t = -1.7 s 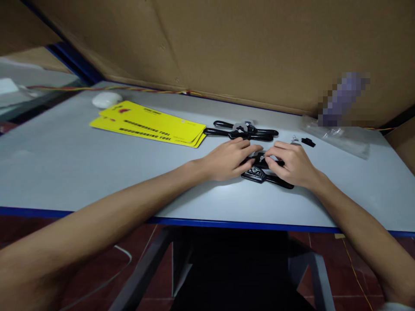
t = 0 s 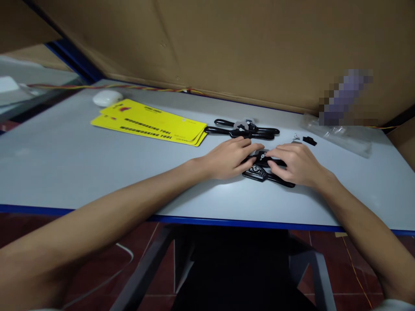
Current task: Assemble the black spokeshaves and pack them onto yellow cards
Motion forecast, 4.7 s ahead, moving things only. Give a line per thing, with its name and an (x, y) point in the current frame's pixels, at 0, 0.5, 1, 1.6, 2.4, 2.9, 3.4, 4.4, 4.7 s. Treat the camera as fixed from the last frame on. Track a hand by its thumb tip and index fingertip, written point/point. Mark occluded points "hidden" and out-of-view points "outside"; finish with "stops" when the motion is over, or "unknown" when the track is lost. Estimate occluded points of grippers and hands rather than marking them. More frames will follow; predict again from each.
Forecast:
black cap plate: hidden hidden hidden hidden hidden hidden (261, 157) (262, 156) (287, 130)
steel spokeshave blade: hidden hidden hidden hidden hidden hidden (263, 152) (264, 152) (289, 127)
small silver screw: (263, 156) (261, 156) (262, 155) (263, 155) (261, 154) (263, 155) (294, 136) hidden hidden
left hand: (255, 158)/(261, 148) (255, 157)/(261, 149) (256, 158)/(261, 149) (255, 158)/(261, 149) (255, 158)/(261, 149) (255, 158)/(260, 150) (254, 157)/(261, 148) (255, 158)/(262, 145) (261, 168)/(262, 147)
right hand: (270, 161)/(266, 160) (267, 163)/(259, 155) (265, 166)/(258, 165) (270, 158)/(265, 160) (267, 158)/(260, 160) (266, 155)/(262, 157) (296, 137)/(293, 139) (265, 158)/(266, 156) (290, 134)/(286, 127)

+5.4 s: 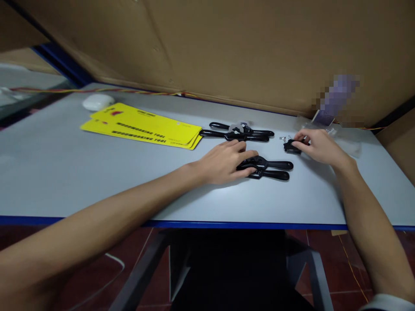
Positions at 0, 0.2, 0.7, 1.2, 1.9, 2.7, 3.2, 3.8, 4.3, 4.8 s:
black spokeshave: (256, 162) (256, 162) (256, 162) (256, 163) (256, 162) (256, 161) (256, 161) (256, 161) (252, 162) (248, 168)
black spokeshave: (235, 136) (235, 136) (235, 136) (235, 136) (235, 136) (235, 136) (235, 136) (240, 139) (253, 147) (253, 147)
black cap plate: (292, 145) (291, 146) (290, 146) (302, 133) (302, 138) hidden hidden hidden (303, 142) (303, 142)
black cap plate: hidden hidden hidden hidden hidden hidden hidden (242, 136) (254, 145) (254, 145)
steel spokeshave blade: hidden hidden hidden hidden hidden hidden hidden (242, 132) (255, 140) (255, 140)
left hand: (253, 168)/(255, 157) (253, 168)/(255, 156) (253, 168)/(255, 157) (251, 168)/(254, 157) (251, 168)/(255, 157) (251, 154)/(254, 149) (231, 133)/(233, 125) (236, 142)/(239, 135) (246, 156)/(251, 148) (247, 154)/(249, 150)
right hand: (293, 143)/(293, 144) (294, 142)/(291, 143) (290, 150)/(291, 146) (303, 134)/(299, 130) (302, 142)/(301, 138) (291, 157)/(291, 146) (291, 153)/(293, 147) (280, 149)/(283, 149) (259, 169)/(260, 168) (256, 184)/(256, 173)

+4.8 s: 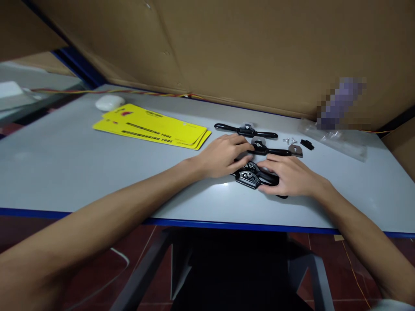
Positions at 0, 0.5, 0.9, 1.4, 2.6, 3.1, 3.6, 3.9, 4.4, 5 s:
black spokeshave: (257, 149) (258, 149) (258, 157) (260, 160) stops
black cap plate: (258, 147) (258, 148) (260, 156) (262, 158) stops
steel spokeshave blade: (259, 142) (259, 142) (262, 150) stops
left hand: (251, 155)/(252, 152) (249, 151)/(254, 151) (252, 154)/(257, 155) (251, 157)/(261, 154) (252, 163)/(263, 161) (253, 163)/(260, 156) (252, 163)/(263, 157) (252, 163)/(260, 161) stops
right hand: (258, 186)/(259, 175) (268, 158)/(261, 152) (268, 159)/(259, 150) (264, 159)/(260, 147) (269, 155)/(261, 148) (271, 157)/(266, 153) stops

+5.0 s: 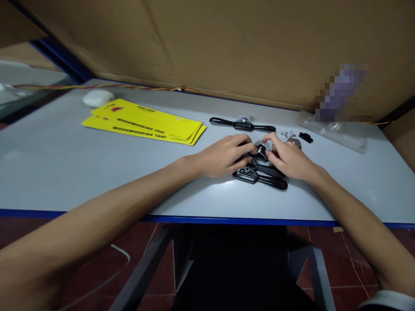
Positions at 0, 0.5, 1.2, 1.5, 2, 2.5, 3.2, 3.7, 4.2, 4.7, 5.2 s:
black cap plate: (261, 153) (260, 154) (260, 152) (260, 152) (260, 152) (260, 152) (261, 148) (293, 136) (295, 143) (293, 145) (308, 127)
steel spokeshave blade: (263, 145) (264, 146) (261, 145) (261, 145) (261, 145) (261, 145) (263, 144) (296, 131) (296, 141) stops
small silver screw: (261, 150) (260, 150) (259, 150) (260, 149) (272, 138) (293, 141) hidden hidden hidden hidden hidden
left hand: (250, 157)/(255, 155) (250, 158)/(263, 148) (251, 158)/(254, 153) (250, 158)/(254, 153) (251, 158)/(254, 153) (250, 158)/(254, 154) (250, 157)/(251, 153) (250, 156)/(254, 151) (250, 156)/(258, 148) stops
right hand: (268, 152)/(261, 145) (267, 153)/(260, 146) (266, 150)/(261, 153) (267, 148)/(261, 152) (274, 140)/(269, 143) (297, 122)/(296, 120) (264, 150)/(257, 140) (293, 132)/(293, 126) (296, 139)/(293, 136) (292, 152)/(296, 145) (304, 129)/(305, 124)

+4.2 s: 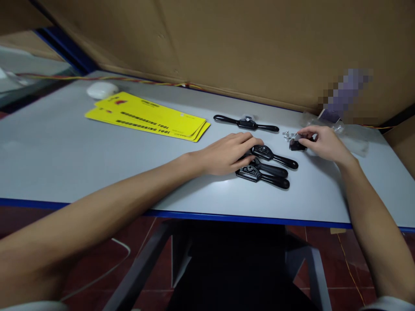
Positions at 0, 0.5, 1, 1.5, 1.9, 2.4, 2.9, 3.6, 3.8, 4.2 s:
black cap plate: (297, 144) (296, 146) (311, 129) (307, 138) stops
left hand: (253, 156)/(261, 147) (253, 156)/(261, 148) (253, 156)/(262, 149) (253, 157)/(260, 151) (253, 157)/(259, 152) (253, 157)/(260, 152) (253, 156)/(262, 149) (257, 162)/(259, 149) (258, 184)/(268, 151) (260, 183)/(270, 155)
right hand: (299, 140)/(295, 137) (294, 153)/(298, 146) (307, 131)/(308, 126) (306, 138)/(307, 135) (309, 136)/(308, 138) (298, 148)/(301, 143) (294, 148)/(296, 141) (297, 150)/(297, 143) stops

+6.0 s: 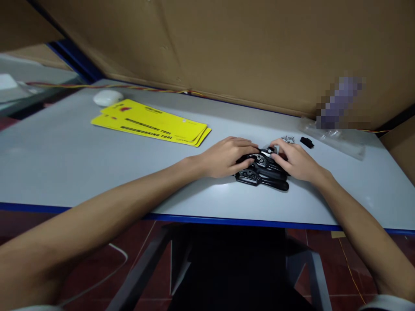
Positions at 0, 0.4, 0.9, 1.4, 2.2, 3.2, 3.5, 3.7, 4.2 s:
right hand: (273, 154)/(268, 150) (272, 152)/(266, 149) (272, 151)/(268, 149) (273, 148)/(268, 149) (275, 151)/(269, 147) (273, 153)/(266, 149) (266, 159)/(261, 155) (269, 156)/(267, 156) (269, 156)/(263, 149)

